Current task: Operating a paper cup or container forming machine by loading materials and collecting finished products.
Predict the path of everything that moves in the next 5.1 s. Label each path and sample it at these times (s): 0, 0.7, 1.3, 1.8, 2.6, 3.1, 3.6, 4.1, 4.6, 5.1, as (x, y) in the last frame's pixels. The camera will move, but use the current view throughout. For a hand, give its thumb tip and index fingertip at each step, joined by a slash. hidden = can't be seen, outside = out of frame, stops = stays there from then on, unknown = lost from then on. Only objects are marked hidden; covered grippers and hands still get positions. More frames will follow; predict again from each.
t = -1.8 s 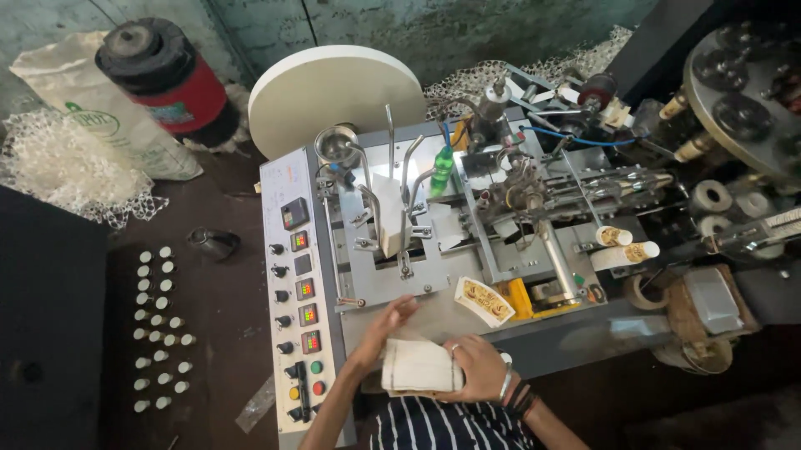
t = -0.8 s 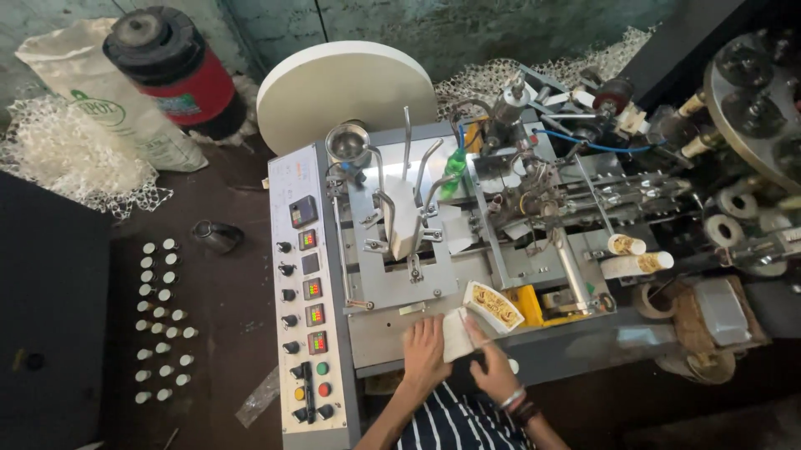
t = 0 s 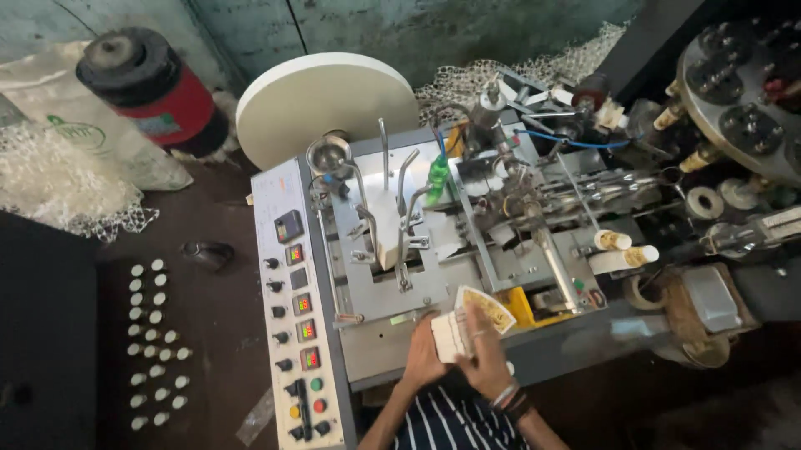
thick stack of paper cup blanks: (452, 335) (457, 333) (462, 360) (448, 286) (382, 205) (382, 197) stops
thin stack of printed paper cup blanks: (489, 309) (489, 309) (489, 309) (489, 309) (489, 309) (489, 309) (489, 309) (489, 309) (482, 301) (471, 331)
left hand: (460, 351)/(439, 309) (461, 345)/(441, 315) (428, 354)/(450, 327) (386, 315)/(343, 297) (386, 368)/(376, 350) (378, 273)/(373, 262) (381, 249)/(378, 250) (383, 249)/(379, 251) (380, 250)/(375, 256) (463, 339)/(465, 302)
right hand: (454, 353)/(474, 302) (497, 404)/(493, 384) (498, 358)/(471, 349) (509, 298)/(471, 270) (415, 206)/(411, 206) (509, 370)/(496, 368) (546, 419)/(536, 414) (530, 374)/(522, 368) (498, 329)/(500, 321) (470, 338)/(479, 318)

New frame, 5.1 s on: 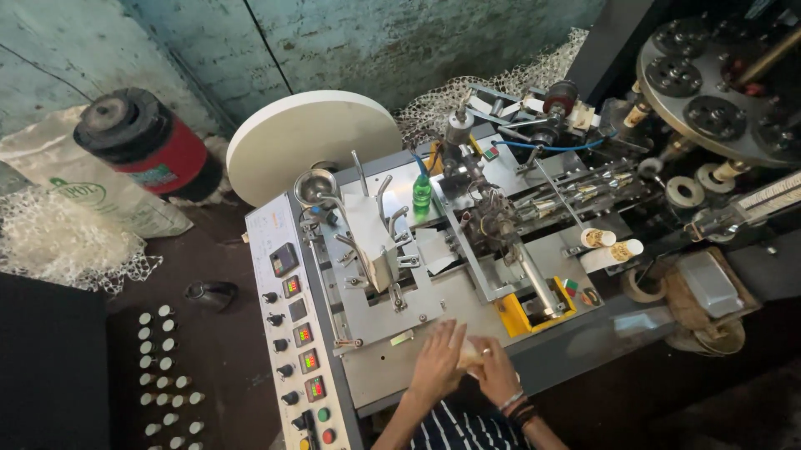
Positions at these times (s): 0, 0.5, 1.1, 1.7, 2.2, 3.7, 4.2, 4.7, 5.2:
thin stack of printed paper cup blanks: (469, 355) (462, 355) (456, 358) (462, 371) (486, 339) (455, 363) (458, 354) (452, 354) (440, 354)
left hand: (462, 364)/(459, 327) (447, 371)/(447, 343) (456, 362)/(452, 345) (452, 375)/(450, 358) (497, 378)/(510, 332) (437, 376)/(435, 358) (439, 369)/(441, 348) (447, 366)/(447, 348) (416, 356)/(393, 330)
right hand: (471, 362)/(477, 340) (465, 374)/(464, 334) (481, 374)/(488, 331) (475, 378)/(480, 361) (486, 395)/(486, 383) (479, 365)/(476, 350) (466, 357)/(471, 329) (461, 378)/(478, 335) (464, 364)/(457, 339)

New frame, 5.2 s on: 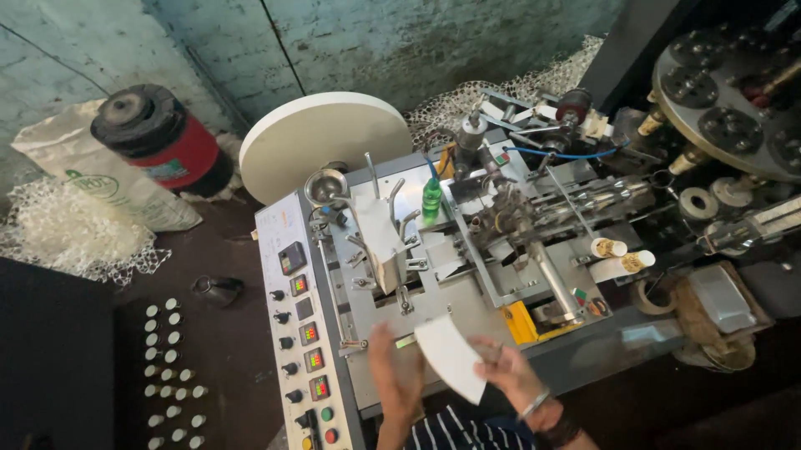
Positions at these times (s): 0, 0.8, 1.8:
thin stack of printed paper cup blanks: (451, 356) (370, 222) (377, 222)
left hand: (425, 357)/(403, 329) (402, 371)/(397, 355) (413, 304)/(368, 270)
right hand: (474, 367)/(467, 341) (403, 237)/(408, 228) (502, 391)/(523, 376)

